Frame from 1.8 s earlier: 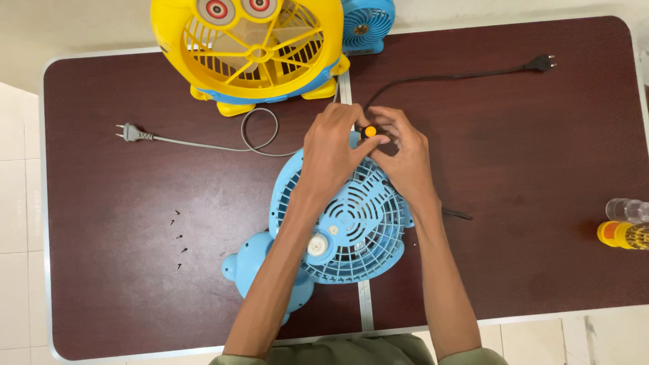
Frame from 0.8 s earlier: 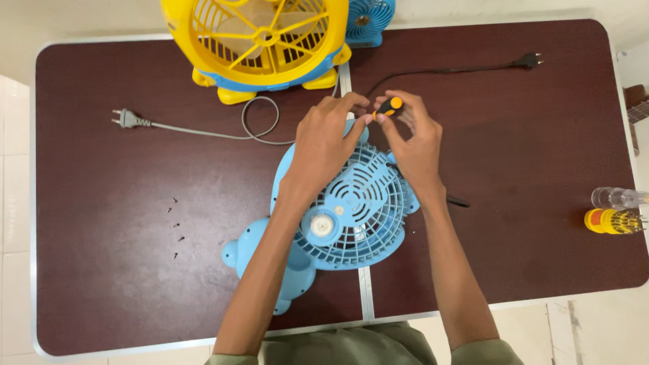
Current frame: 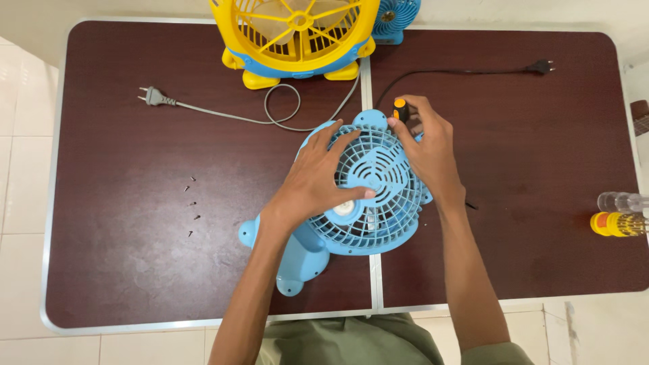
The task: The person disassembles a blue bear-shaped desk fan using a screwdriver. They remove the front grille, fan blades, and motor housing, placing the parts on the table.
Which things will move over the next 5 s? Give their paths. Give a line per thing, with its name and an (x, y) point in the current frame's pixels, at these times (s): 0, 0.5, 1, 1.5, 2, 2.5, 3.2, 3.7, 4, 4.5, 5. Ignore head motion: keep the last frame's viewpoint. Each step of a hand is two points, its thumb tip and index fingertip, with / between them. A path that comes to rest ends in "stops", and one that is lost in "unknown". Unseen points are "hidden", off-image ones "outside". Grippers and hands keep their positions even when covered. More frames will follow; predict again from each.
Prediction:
blue bear-shaped desk fan: (350, 198) (352, 199) (348, 199) (343, 179) (357, 168) (359, 165) (349, 177) (343, 170) (345, 170) (366, 161) (411, 136)
black and orange screwdriver: (402, 112) (407, 108) (411, 107) (462, 143) (485, 170) (484, 176) (495, 194) stops
left hand: (373, 201)/(357, 131) (347, 212)/(333, 141) (352, 255)/(338, 168) (333, 231)/(345, 153) (444, 197)/(457, 168) (484, 195)/(495, 179) (324, 165)/(326, 148) (269, 180)/(228, 161) (274, 183)/(230, 159) (272, 184)/(251, 151) (400, 214)/(348, 158)
right hand: (388, 118)/(397, 100) (393, 113)/(402, 91) (395, 110)/(405, 91) (458, 144)/(465, 127) (478, 173)/(489, 162) (494, 170)/(498, 161) (381, 177)/(385, 160) (296, 205)/(294, 172) (289, 208)/(295, 180) (333, 232)/(342, 195) (383, 201)/(405, 160)

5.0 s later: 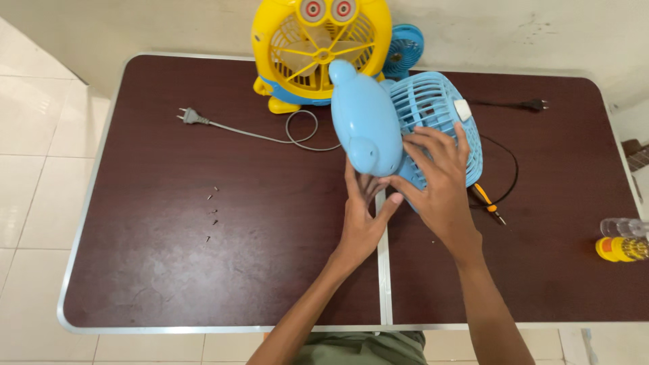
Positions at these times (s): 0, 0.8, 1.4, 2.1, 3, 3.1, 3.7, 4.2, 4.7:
blue bear-shaped desk fan: (406, 132) (451, 128) (458, 131) (458, 128) (456, 128) (463, 126) (478, 123) (482, 125) (485, 125)
left hand: (399, 195)/(353, 150) (449, 176)/(425, 120) (458, 176)/(439, 122) (452, 164)/(438, 118) (453, 168)/(435, 127) (472, 159)/(438, 109) (509, 122)/(537, 79) (505, 126)/(533, 86) (481, 119)/(510, 81)
right hand: (383, 181)/(400, 145) (459, 176)/(467, 153) (459, 176)/(469, 154) (463, 172)/(472, 153) (465, 175)/(487, 152) (474, 169)/(504, 142) (485, 137)/(562, 93) (473, 152)/(539, 93) (473, 149)/(548, 95)

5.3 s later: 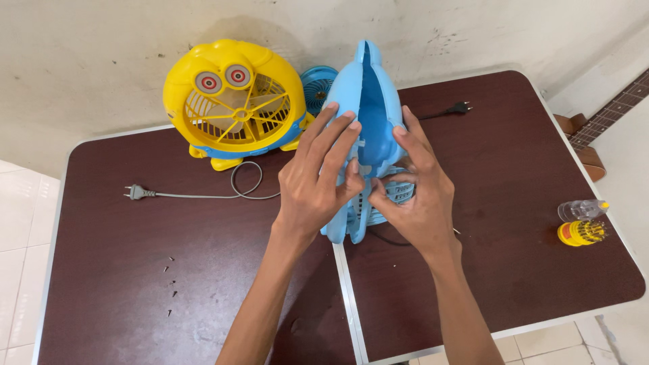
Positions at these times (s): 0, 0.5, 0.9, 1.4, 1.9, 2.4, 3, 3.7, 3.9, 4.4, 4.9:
blue bear-shaped desk fan: (371, 160) (367, 155) (364, 149) (364, 148) (371, 144) (346, 149) (311, 162) (247, 215) (239, 221) (234, 229) (249, 233)
left hand: (351, 153)/(355, 124) (370, 175)/(340, 113) (354, 177)/(321, 119) (350, 176)/(324, 113) (387, 192)/(330, 129) (347, 189)/(306, 139) (252, 176)/(235, 134) (176, 225)/(134, 168) (163, 238)/(124, 186) (167, 248)/(132, 214) (179, 256)/(159, 226)
right hand: (368, 182)/(399, 131) (366, 179)/(398, 126) (357, 176)/(407, 115) (357, 174)/(403, 124) (378, 169)/(395, 143) (353, 192)/(351, 162) (329, 206)/(315, 180) (258, 253)/(234, 236) (247, 262)/(224, 245) (225, 274)/(207, 258) (233, 275)/(218, 262)

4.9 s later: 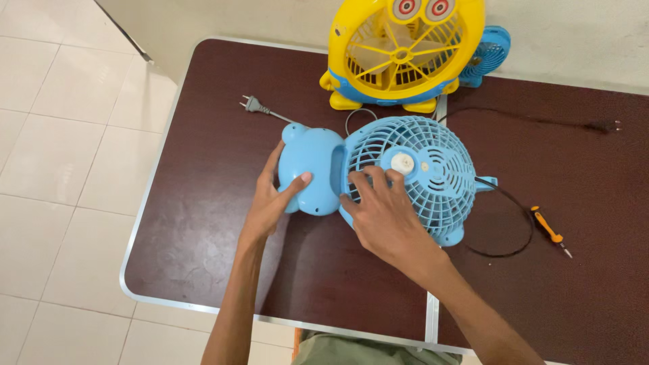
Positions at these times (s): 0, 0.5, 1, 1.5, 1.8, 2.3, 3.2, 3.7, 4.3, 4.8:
blue bear-shaped desk fan: (383, 180) (399, 193) (416, 192) (420, 193) (422, 189) (404, 193) (395, 206) (399, 205) (401, 202) (387, 189)
black and orange screwdriver: (550, 229) (550, 229) (542, 228) (534, 226) (544, 211) (490, 124) (380, 136) (383, 139) (384, 146) (385, 140)
left hand: (310, 176)/(288, 140) (330, 195)/(306, 164) (426, 173)/(421, 132) (498, 185)/(500, 158) (440, 148)/(438, 123) (370, 139)/(371, 116) (349, 147)/(353, 137) (329, 162)/(340, 146) (335, 161)/(345, 147) (372, 137)/(378, 116)
right hand: (358, 215)/(346, 197) (380, 214)/(366, 195) (544, 194)/(537, 182) (533, 226)/(540, 217) (538, 209)/(546, 201) (489, 121)/(500, 104) (378, 139)/(384, 117) (381, 141)/(383, 123) (377, 147)/(392, 138) (375, 146)/(384, 134)

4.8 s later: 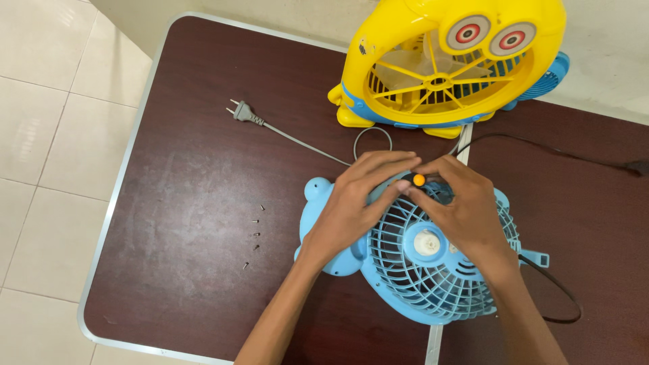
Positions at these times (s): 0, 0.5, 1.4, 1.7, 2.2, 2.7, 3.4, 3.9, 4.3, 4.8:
black and orange screwdriver: (414, 180) (410, 181) (397, 187) (406, 179) (401, 184) (400, 185) (404, 190) (416, 182) (407, 184) (395, 185)
left hand: (405, 186)/(415, 160) (416, 194)/(418, 167) (417, 195)/(405, 179) (410, 193)/(414, 161) (417, 195)/(402, 170) (413, 194)/(403, 175) (424, 198)/(411, 181) (420, 193)/(420, 171) (411, 189)/(418, 163) (414, 194)/(401, 170)
right hand: (403, 190)/(415, 174) (408, 192)/(423, 158) (398, 203)/(411, 150) (403, 193)/(415, 152) (404, 200)/(409, 150) (397, 204)/(409, 141) (407, 203)/(413, 142) (405, 197)/(426, 127) (407, 194)/(420, 135) (399, 205)/(409, 148)

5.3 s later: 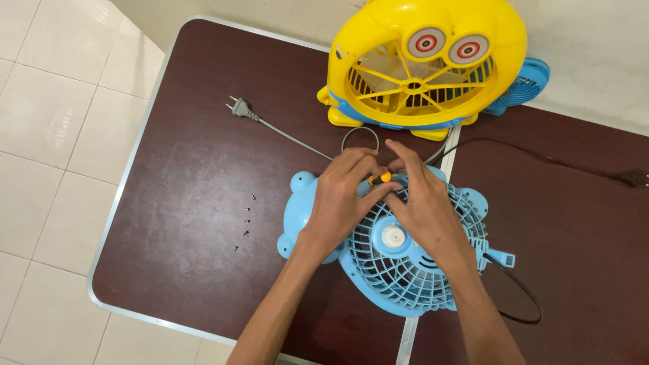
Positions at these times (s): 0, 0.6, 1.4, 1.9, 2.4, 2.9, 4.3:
blue bear-shaped desk fan: (390, 235) (390, 235) (390, 235) (390, 235) (390, 235) (390, 235) (420, 241)
black and orange screwdriver: (380, 178) (380, 177) (379, 178) (375, 179) (383, 181) (383, 183) (436, 234)
left hand: (395, 190)/(379, 171) (390, 189)/(384, 164) (390, 189)/(381, 170) (389, 186)/(379, 168) (395, 192)/(391, 173) (398, 190)/(388, 172) (337, 198)/(329, 170)
right hand: (383, 194)/(390, 140) (383, 195)/(394, 146) (382, 198)/(389, 144) (373, 197)/(384, 144) (379, 200)/(391, 147) (380, 201)/(390, 155) (407, 223)/(423, 207)

